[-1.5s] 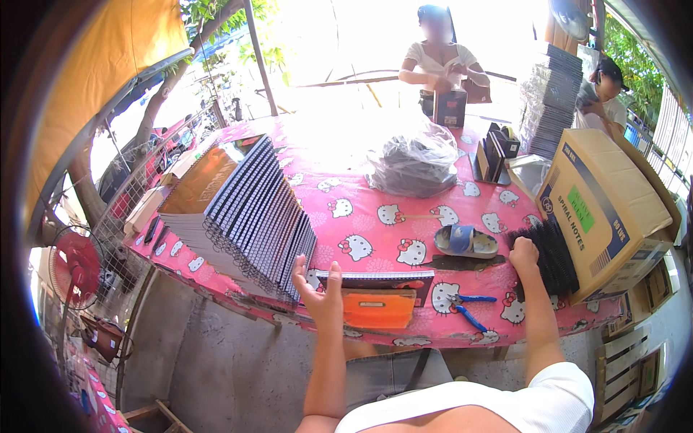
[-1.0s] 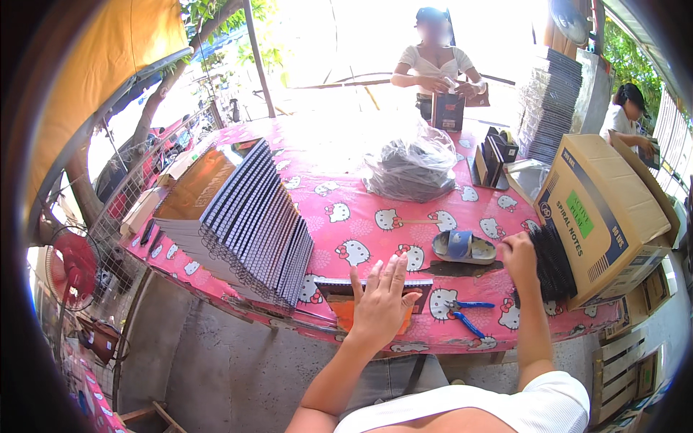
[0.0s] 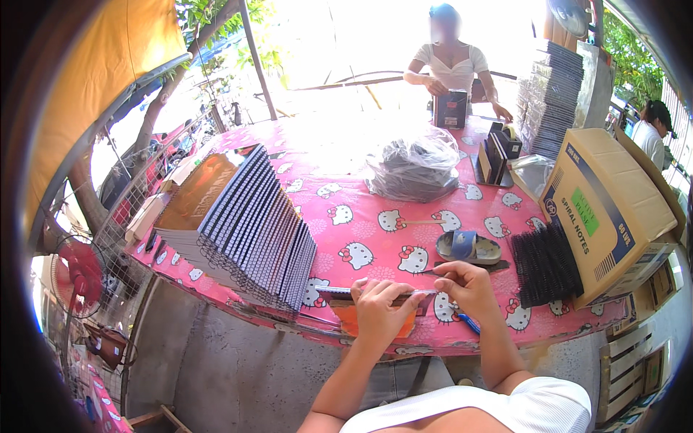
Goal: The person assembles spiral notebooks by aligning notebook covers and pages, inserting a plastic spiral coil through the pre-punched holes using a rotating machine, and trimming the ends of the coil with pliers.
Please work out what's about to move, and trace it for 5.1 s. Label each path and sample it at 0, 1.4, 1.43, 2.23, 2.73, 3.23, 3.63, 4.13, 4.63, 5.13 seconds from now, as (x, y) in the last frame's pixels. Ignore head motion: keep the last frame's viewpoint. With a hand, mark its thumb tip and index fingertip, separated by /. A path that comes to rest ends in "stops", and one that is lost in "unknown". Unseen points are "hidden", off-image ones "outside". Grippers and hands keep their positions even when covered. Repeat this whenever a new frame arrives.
black spiral coil: (435, 272) (434, 282) (433, 286) (431, 287) (466, 289) (461, 290) (446, 286) (443, 285) (440, 285) (433, 286)
blue slide sandal: (468, 248) (468, 248) (468, 248) (468, 248) (468, 248) (468, 248) (468, 248) (461, 243) (459, 236) (425, 259)
left hand: (423, 295)/(409, 290) (418, 292)/(409, 293) (417, 293)/(408, 294) (410, 292)/(407, 293) (408, 292)/(403, 290) (407, 294)/(404, 291) (403, 291)/(392, 281) (403, 294)/(385, 270) (404, 294)/(387, 276) (401, 293)/(377, 269)
right hand: (434, 282)/(435, 279) (434, 291)/(436, 283) (433, 290)/(436, 283) (427, 288)/(431, 282) (423, 290)/(427, 283) (414, 292)/(422, 283) (428, 313)/(438, 295) (461, 263)/(474, 243) (452, 257)/(448, 230) (434, 275)/(426, 252)

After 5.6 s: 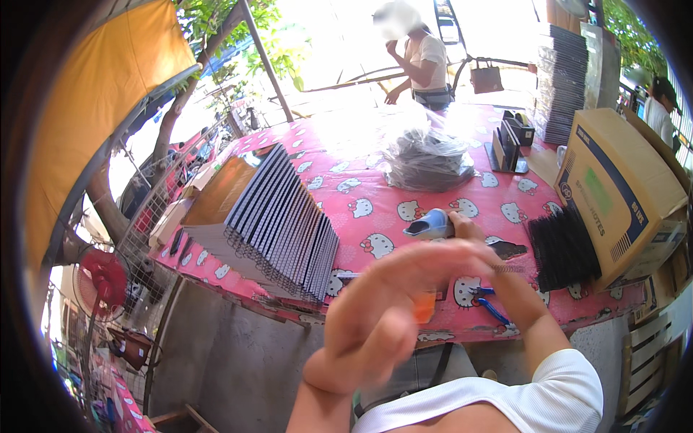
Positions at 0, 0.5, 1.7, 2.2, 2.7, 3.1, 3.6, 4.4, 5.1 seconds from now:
black-covered notebook: (439, 288) (439, 288) (412, 280) (403, 274) (406, 278) (403, 272) (380, 283) (382, 280) (298, 106)
black spiral coil: (445, 267) (407, 255) (441, 271) (411, 264) (404, 269) (396, 264) (416, 285) (420, 287) (308, 163)
blue slide sandal: (433, 225) (436, 243) (440, 241) (405, 240) (404, 231) (474, 221) (482, 222) stops
blue-handled pliers: (486, 301) (486, 301) (486, 301) (486, 301) (486, 301) (486, 301) (462, 318) (484, 295) (493, 288)
left hand: (426, 307)/(457, 239) outside (396, 276)/(375, 268) (377, 274)/(357, 261) (359, 277)/(348, 262) (363, 260)/(353, 254) (415, 312)/(409, 307) (414, 316)/(409, 313) (162, 254)/(159, 247)
right hand: (458, 233)/(455, 217) (452, 244)/(448, 229) (442, 252)/(426, 238) (420, 256)/(405, 241) (401, 259)/(387, 245) (482, 239)/(492, 215) (461, 326)/(463, 301) (473, 311)/(476, 293) (347, 93)/(356, 81)

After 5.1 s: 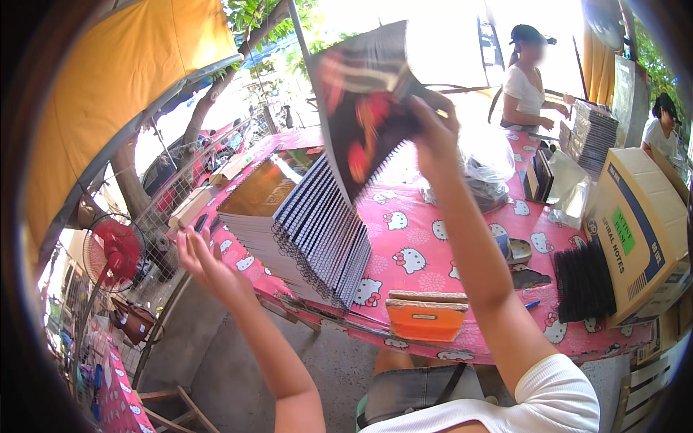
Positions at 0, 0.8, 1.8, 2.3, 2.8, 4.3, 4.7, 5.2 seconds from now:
black-covered notebook: (366, 106) (274, 175) stops
black spiral coil: (381, 166) (294, 176) stops
orange wooden notebook holder: (426, 317) (426, 317) (417, 314) (492, 253) stops
clear plastic bag of black coils: (479, 179) (479, 179) (479, 179) (479, 179) (479, 179) (469, 185) (466, 181) (459, 183)
left hand: (189, 235)/(185, 227) (199, 207)/(188, 211) (576, 347)/(591, 386) (390, 279)/(391, 277) (409, 312)/(403, 305) (408, 316)/(399, 305) stops
right hand: (412, 102)/(420, 92) (385, 167)/(387, 148) (445, 296)/(438, 267) (506, 245)/(513, 235) (464, 135)/(482, 137) (527, 118)/(530, 119) (478, 142)/(472, 144) (447, 130)/(446, 120)

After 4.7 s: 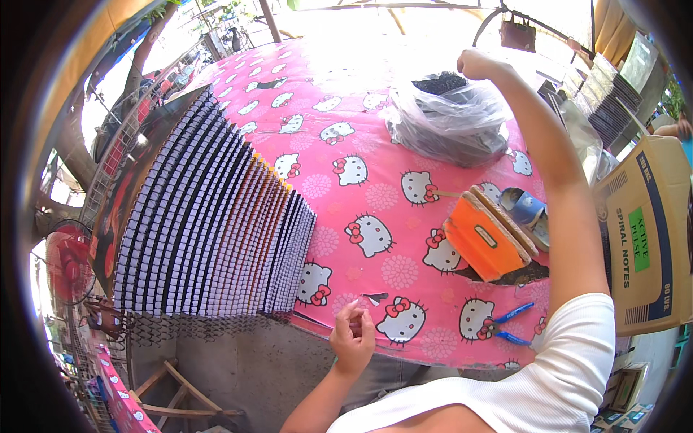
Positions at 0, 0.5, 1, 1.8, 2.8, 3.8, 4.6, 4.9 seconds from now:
orange wooden notebook holder: (487, 235) (487, 235) (487, 235) (487, 235) (487, 235) (487, 235) (502, 240) (507, 282)
clear plastic bag of black coils: (447, 119) (437, 119) (450, 118) (449, 118) (456, 117) (448, 119) (451, 159) (451, 159)
left hand: (366, 315)/(354, 303) (367, 317)/(356, 306) (367, 317)/(358, 306) (365, 311)/(357, 300) (368, 310)/(360, 301) (368, 312)/(361, 302) (367, 306)/(360, 296) (229, 361)/(198, 365)
right hand: (469, 70)/(460, 71) (424, 48)/(423, 35) (488, 47)/(491, 42) (518, 88)/(513, 84) (497, 51)/(489, 44) (444, 56)/(454, 57) (501, 212)/(513, 181) (503, 319)/(509, 274)

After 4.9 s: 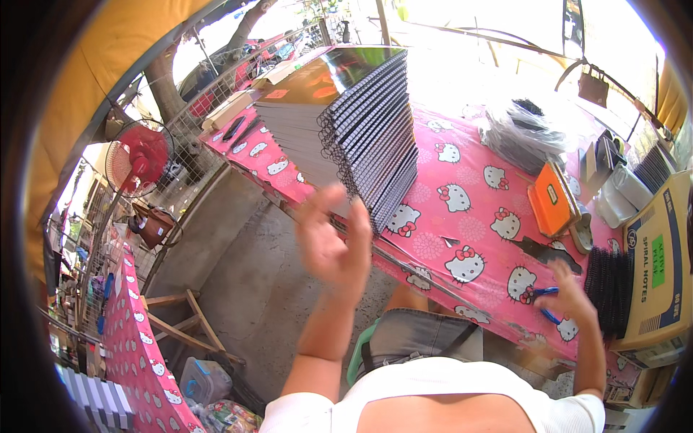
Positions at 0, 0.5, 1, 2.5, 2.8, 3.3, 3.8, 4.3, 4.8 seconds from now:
blue-handled pliers: (542, 300) (520, 241) (378, 113) (376, 120) (382, 124) (375, 125) (378, 133) (374, 144) (382, 154)
bunch of black coil offcuts: hidden hidden hidden (323, 122) (321, 125) (319, 129) (315, 134) (312, 144) (313, 154)
left hand: (364, 201)/(344, 187) (339, 115)/(327, 108) (336, 121)/(326, 117) (332, 120)/(316, 127) (323, 117)/(320, 114) (333, 123)/(323, 119) (333, 126)/(316, 122) (333, 135)/(318, 130) (341, 144)/(322, 136)
right hand: (541, 298)/(553, 258) (515, 246)/(520, 226) (375, 129)/(391, 95) (362, 138)/(414, 131) (368, 142)/(410, 124) (364, 143)/(413, 134) (360, 148)/(409, 144) (363, 161)/(409, 158) (369, 166)/(414, 167)

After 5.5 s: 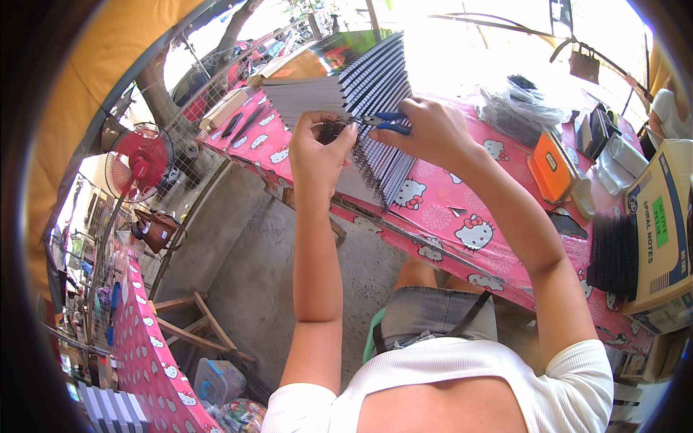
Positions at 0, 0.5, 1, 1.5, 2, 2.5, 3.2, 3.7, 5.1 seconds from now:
blue-handled pliers: (383, 121) (387, 131) (387, 137) (388, 140) (390, 139) (382, 143) (393, 146) (392, 153) (390, 167)
bunch of black coil offcuts: (330, 132) (332, 138) (333, 141) (337, 146) (337, 148) (329, 148) (331, 155) (333, 161) (338, 169)
left hand: (356, 125)/(335, 117) (357, 129)/(337, 123) (357, 134)/(338, 127) (363, 143)/(339, 133) (358, 143)/(339, 133) (354, 144)/(336, 135) (357, 149)/(337, 142) (359, 153)/(340, 147) (358, 163)/(343, 159)
right hand: (372, 135)/(411, 121) (374, 142)/(413, 132) (377, 153)/(415, 149) (380, 156)/(413, 136) (382, 157)/(414, 134) (378, 161)/(414, 152) (384, 160)/(417, 149) (384, 167)/(413, 144) (385, 181)/(414, 167)

